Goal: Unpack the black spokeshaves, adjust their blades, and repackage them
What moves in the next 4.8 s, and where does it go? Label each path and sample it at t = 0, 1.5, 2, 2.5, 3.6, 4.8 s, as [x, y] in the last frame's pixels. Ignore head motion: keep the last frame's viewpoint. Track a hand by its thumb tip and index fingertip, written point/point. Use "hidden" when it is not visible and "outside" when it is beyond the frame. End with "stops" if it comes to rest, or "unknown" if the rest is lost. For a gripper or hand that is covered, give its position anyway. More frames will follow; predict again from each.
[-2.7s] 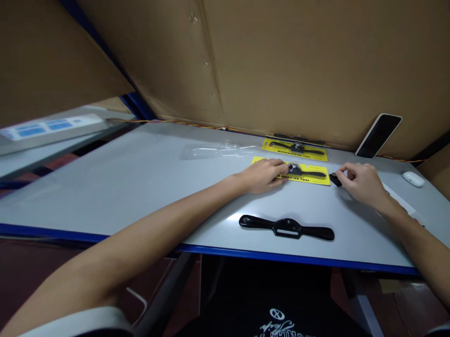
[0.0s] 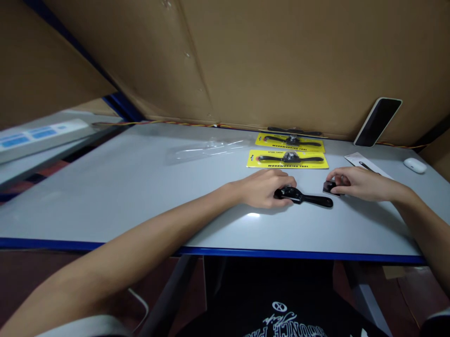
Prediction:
black spokeshave body: [291, 195] [291, 195] [302, 194] [303, 194] [302, 194] [299, 192]
grey slotted steel blade: [335, 183] [335, 189] [307, 191] [304, 187] [301, 187] [298, 185]
black cap iron plate: [328, 186] [337, 177] hidden hidden [335, 175] [314, 181]
left hand: [289, 201]/[291, 195] [291, 201]/[292, 193] [299, 199]/[303, 190] [300, 190]/[298, 188] [296, 190]/[300, 185] [292, 190]/[296, 185]
right hand: [331, 188]/[327, 187] [333, 195]/[336, 185] [312, 190]/[315, 191] [304, 185]/[305, 187] [334, 179]/[326, 176] [318, 182]/[308, 186]

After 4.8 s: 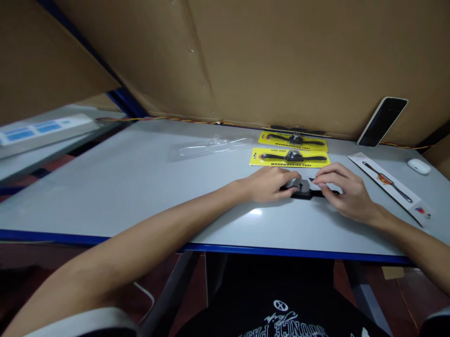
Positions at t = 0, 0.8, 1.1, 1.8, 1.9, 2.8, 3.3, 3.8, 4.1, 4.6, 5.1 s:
black cap iron plate: [318, 181] [303, 187] stops
small silver thumbscrew: hidden [356, 183] [356, 183] [347, 181] [340, 180] [305, 192] [304, 188] stops
right hand: [321, 182]/[311, 185] [307, 188]/[298, 189] [306, 189]/[301, 184] [350, 183]/[351, 188] [343, 181]/[344, 186] [311, 192]/[304, 195] [308, 187]/[303, 192] [307, 187]/[305, 193] stops

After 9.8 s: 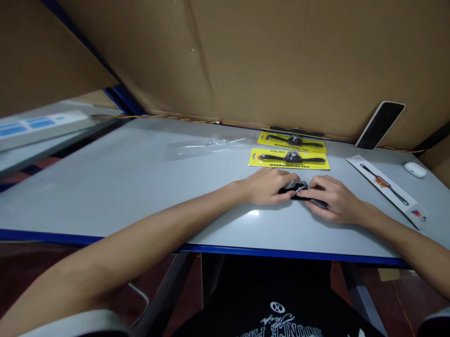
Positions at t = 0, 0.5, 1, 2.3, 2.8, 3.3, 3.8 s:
right hand: [307, 200]/[297, 197] [309, 196]/[296, 191] [316, 193]/[300, 190] [312, 195]/[293, 185] [302, 193]/[297, 187] [303, 194]/[307, 197] [304, 197]/[306, 196]

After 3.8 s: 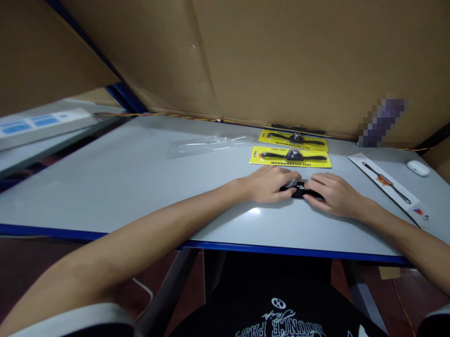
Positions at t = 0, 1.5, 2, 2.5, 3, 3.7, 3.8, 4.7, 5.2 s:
left hand: [294, 189]/[296, 185] [295, 189]/[296, 186] [296, 200]/[298, 184] [297, 199]/[299, 185] [299, 202]/[298, 185] [296, 198]/[300, 185] stops
right hand: [305, 195]/[307, 194] [304, 192]/[299, 189] [306, 188]/[300, 189] [306, 187]/[300, 187] [305, 185]/[303, 187] [311, 200]/[308, 186] [311, 199]/[308, 185] [312, 188]/[299, 184] [310, 190]/[300, 183]

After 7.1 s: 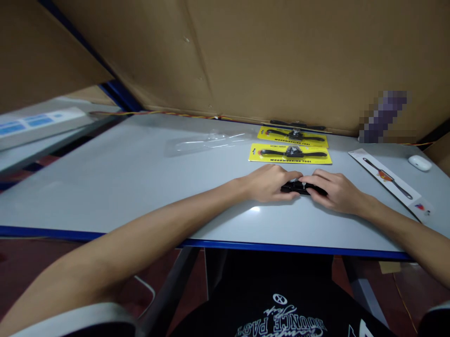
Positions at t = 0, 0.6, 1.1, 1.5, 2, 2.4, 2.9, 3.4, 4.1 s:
left hand: [297, 194]/[299, 184] [298, 194]/[298, 185] [298, 193]/[298, 185] [298, 195]/[298, 180] [298, 182]/[298, 181] [297, 180]/[291, 186] [295, 184]/[292, 190] [298, 183]/[291, 187] [299, 182]/[293, 188]
right hand: [310, 188]/[298, 182] [304, 183]/[307, 185] [304, 183]/[305, 186] [309, 186]/[309, 189] [308, 185]/[311, 190] [312, 187]/[314, 192] [312, 188]/[310, 185] [312, 188]/[314, 191] [305, 187]/[310, 192]

